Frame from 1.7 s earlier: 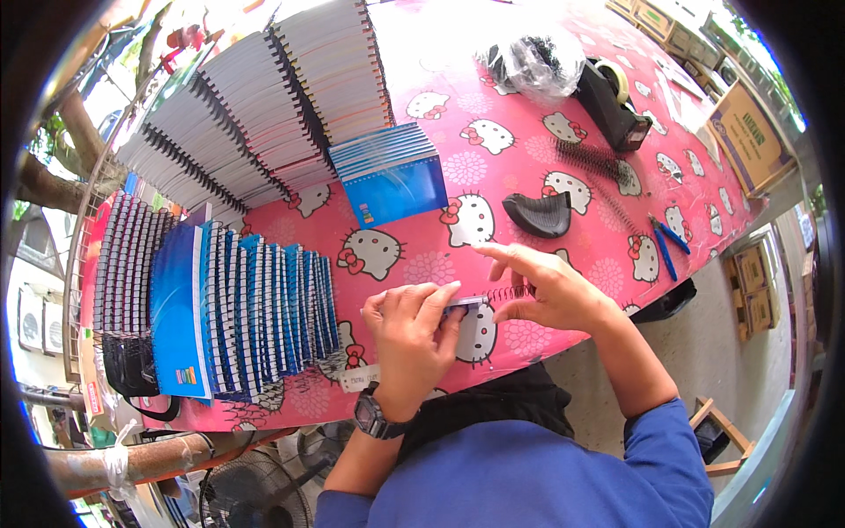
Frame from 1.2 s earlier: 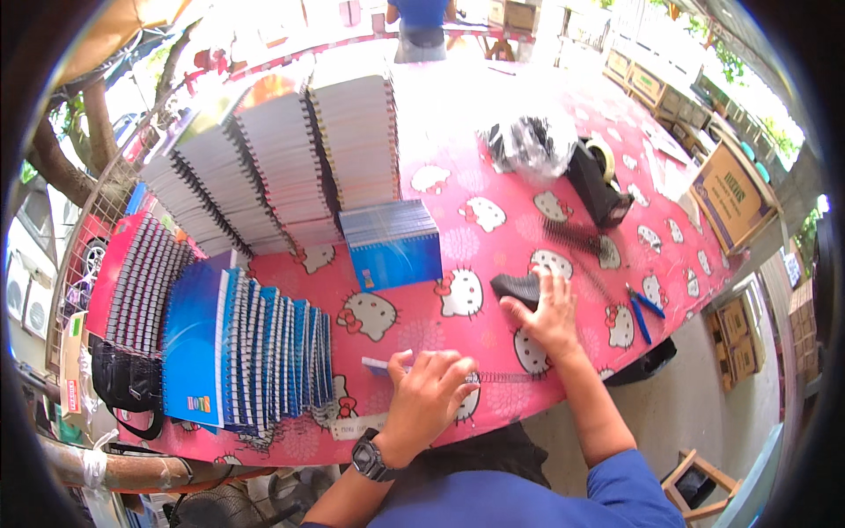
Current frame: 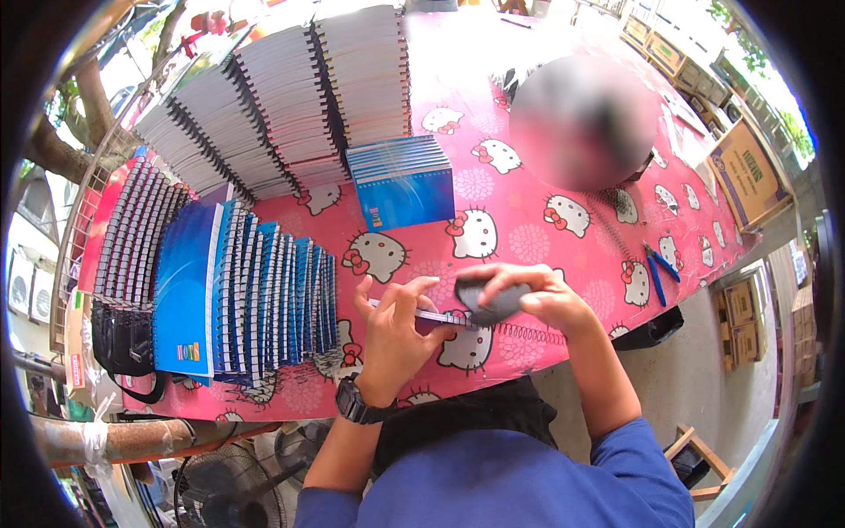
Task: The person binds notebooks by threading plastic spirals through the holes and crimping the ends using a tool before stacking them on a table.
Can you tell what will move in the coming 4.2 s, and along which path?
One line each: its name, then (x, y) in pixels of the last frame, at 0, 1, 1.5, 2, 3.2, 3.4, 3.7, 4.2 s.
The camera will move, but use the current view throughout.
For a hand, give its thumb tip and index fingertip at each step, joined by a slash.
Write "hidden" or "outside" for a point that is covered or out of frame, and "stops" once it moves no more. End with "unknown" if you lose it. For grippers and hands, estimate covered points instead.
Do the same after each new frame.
black curved rubber tool: (491, 298) (454, 278) (492, 258) (490, 247) stops
blue notebook: (425, 315) (443, 313) (454, 317) (439, 318) (183, 289) stops
blue notebook: hidden hidden hidden hidden hidden (406, 195) (383, 203) (440, 299)
black spiral coil: (515, 330) (468, 311) (457, 308) (439, 317) (211, 286) stops
left hand: (451, 326)/(435, 278) (447, 316)/(412, 294) (450, 318)/(421, 300) (456, 314)/(441, 306) (426, 292)/(403, 267) (435, 296)/(421, 281) (408, 297)/(388, 282) (431, 301)/(441, 279)
right hand: (490, 310)/(475, 290) (460, 288)/(452, 276) (468, 287)/(475, 238) (425, 331)/(436, 302) (365, 171)/(370, 154) (426, 183)/(423, 166) (414, 205)/(409, 195) (445, 269)/(442, 267)

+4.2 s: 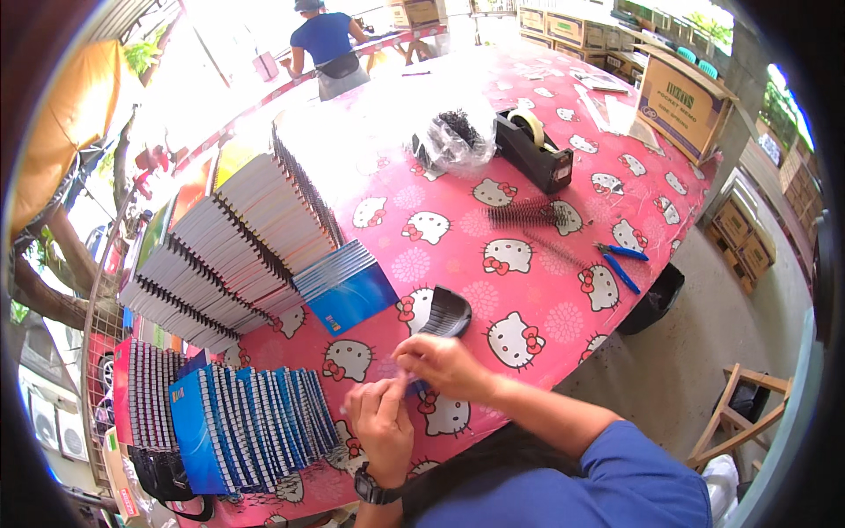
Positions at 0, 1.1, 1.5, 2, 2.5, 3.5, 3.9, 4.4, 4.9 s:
black curved rubber tool: (446, 314) (446, 314) (446, 314) (446, 314) (443, 324) (458, 307) (456, 369) (429, 363) (418, 358)
blue notebook: (407, 387) (395, 388) (396, 390) (382, 398) (414, 392) (387, 380) (413, 377) (411, 383) (425, 370)
black spiral coil: (556, 251) (453, 357) (453, 361) (461, 380) (487, 461) (483, 373) (493, 380) (475, 386) (444, 365)
left hand: (400, 390)/(399, 371) (409, 390)/(410, 375) (408, 391)/(411, 378) (443, 397)/(425, 380) (457, 409)/(440, 387) (428, 383)/(435, 374) (434, 380)/(422, 367) (431, 378)/(386, 339) (419, 373)/(393, 359)
right hand: (402, 360)/(400, 358) (443, 361)/(433, 353) (447, 370)/(436, 364) (442, 366)/(426, 342) (453, 349)/(439, 307) (468, 316)/(449, 295) (475, 357)/(455, 351) (456, 373)/(442, 352) (454, 356)/(439, 340)

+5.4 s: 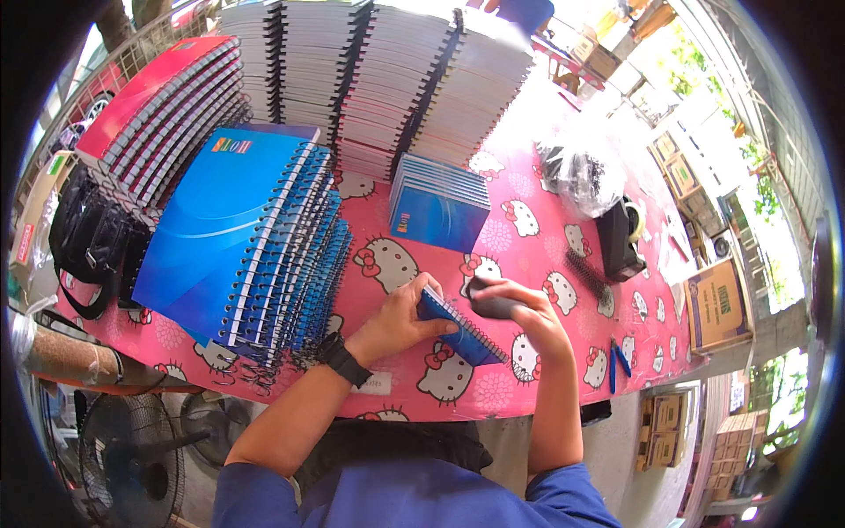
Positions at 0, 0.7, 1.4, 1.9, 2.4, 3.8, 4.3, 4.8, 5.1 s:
blue notebook: (459, 330) (452, 326) (462, 334) (465, 341) (475, 297) (219, 196) stops
blue notebook: hidden hidden hidden hidden hidden (434, 207) (444, 316) (449, 322) (443, 318)
black spiral coil: (470, 327) (460, 316) (465, 311) hidden hidden hidden hidden hidden hidden
black spiral coil: hidden hidden hidden hidden hidden hidden hidden (582, 267) (568, 280)
left hand: (452, 327)/(437, 298) (458, 327)/(446, 302) (463, 324)/(452, 309) (470, 332)/(455, 312) (456, 298)/(437, 263) (433, 305)/(439, 291) (431, 326)/(464, 309) (444, 329)/(470, 316) (439, 328)/(468, 314)
right hand: (504, 319)/(481, 303) (457, 316)/(471, 290) (445, 313)/(459, 301) (454, 321)/(455, 309) (514, 297)/(505, 277) (467, 209)/(472, 199) (511, 297)/(513, 283) (570, 279)/(574, 270) (492, 288)/(497, 271)

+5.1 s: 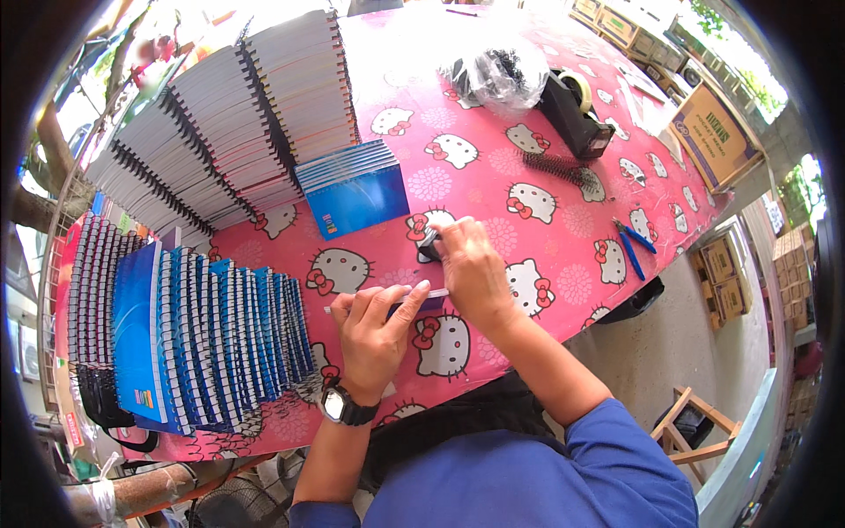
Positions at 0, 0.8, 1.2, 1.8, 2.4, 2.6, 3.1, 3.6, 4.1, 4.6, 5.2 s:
black curved rubber tool: (432, 244) (432, 244) (432, 244) (444, 263) (465, 304) (457, 289) (472, 280) (444, 293) (414, 266) (429, 254) (429, 254)
blue notebook: (403, 301) (401, 302) (400, 307) (390, 313) (402, 322) (399, 317) (415, 309) (415, 305) (428, 305) (418, 304) (410, 310)
black spiral coil: (526, 188) (481, 277) (473, 293) (476, 312) (463, 329) (459, 319) (463, 322) (404, 306) (414, 309) (400, 308) hidden
left hand: (407, 312)/(423, 285) (403, 311)/(421, 291) (424, 313)/(430, 287) (442, 329)/(432, 312) (424, 335)/(407, 308) (425, 320)/(363, 261) (422, 314)/(382, 275) (422, 312)/(390, 295) (426, 313)/(394, 294) (424, 310)/(401, 292) (433, 309)/(415, 295)
right hand: (443, 242)/(439, 223) (472, 295)/(466, 288) (468, 298)/(448, 271) (467, 296)/(440, 253) (482, 314)/(457, 300) (469, 302)/(449, 285) (494, 294)/(459, 281) (458, 292)/(440, 274) (428, 280)/(419, 263) (403, 321)/(399, 283) (409, 320)/(399, 301)

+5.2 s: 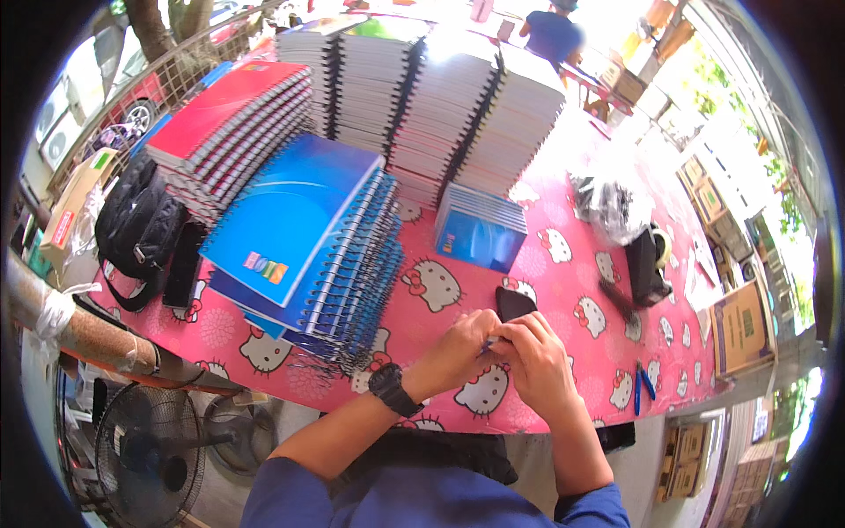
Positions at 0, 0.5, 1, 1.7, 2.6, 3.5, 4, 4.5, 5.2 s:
blue notebook: (494, 345) (451, 199) (300, 200) stops
blue notebook: hidden hidden hidden (458, 344) (472, 344) (479, 344) (480, 345) (483, 346) (481, 353)
black spiral coil: hidden hidden hidden hidden hidden (624, 302) (633, 308) (630, 311) (548, 362)
left hand: (498, 355)/(496, 336) (481, 323)/(467, 278) (477, 321)/(468, 296) (447, 347)/(439, 331) (468, 350)/(493, 340) (473, 354)/(493, 342) (474, 355)/(494, 344) (475, 356)/(497, 345) (482, 358)/(500, 343)
right hand: (493, 351)/(497, 333) (546, 148)/(552, 79) (481, 223)/(489, 200) (490, 353)/(496, 342) (605, 305)/(610, 303) (621, 297)/(625, 299) (628, 304)/(632, 306) (625, 307)/(628, 307) (544, 362)/(546, 348)

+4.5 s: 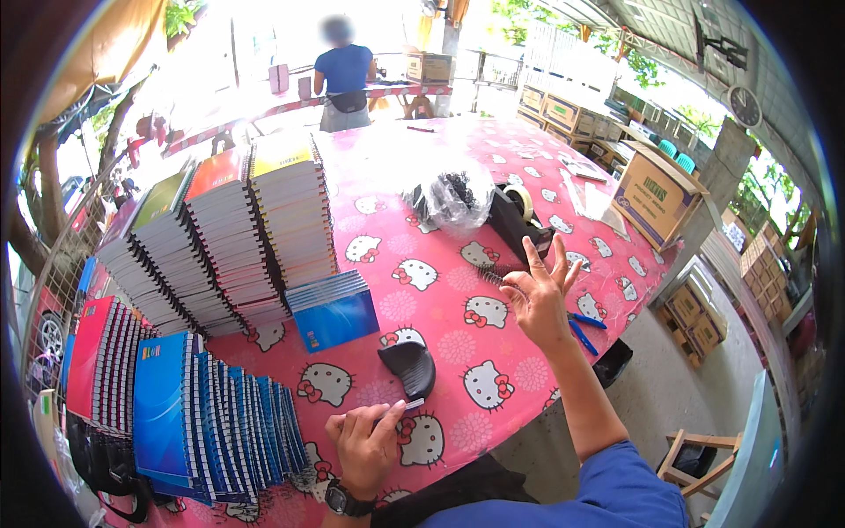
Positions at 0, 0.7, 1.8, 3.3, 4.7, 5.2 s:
black curved rubber tool: (409, 368) (409, 368) (409, 368) (431, 410) (409, 374) (414, 366)
blue notebook: (391, 412) (393, 418) (396, 418) (381, 420) (408, 411) (413, 410)
black spiral coil: (512, 288) (459, 387) (450, 401) (464, 432) (411, 397) (415, 397)
left hand: (392, 423)/(401, 404) (398, 421)/(402, 402) (405, 421)/(398, 410) (417, 436)/(401, 423) (400, 411)/(373, 394) (401, 405)/(375, 390)
right hand: (504, 288)/(508, 285) (456, 389)/(448, 377) (453, 408)/(437, 400) (456, 420)/(437, 397) (415, 383)/(403, 375) (411, 386)/(405, 341)

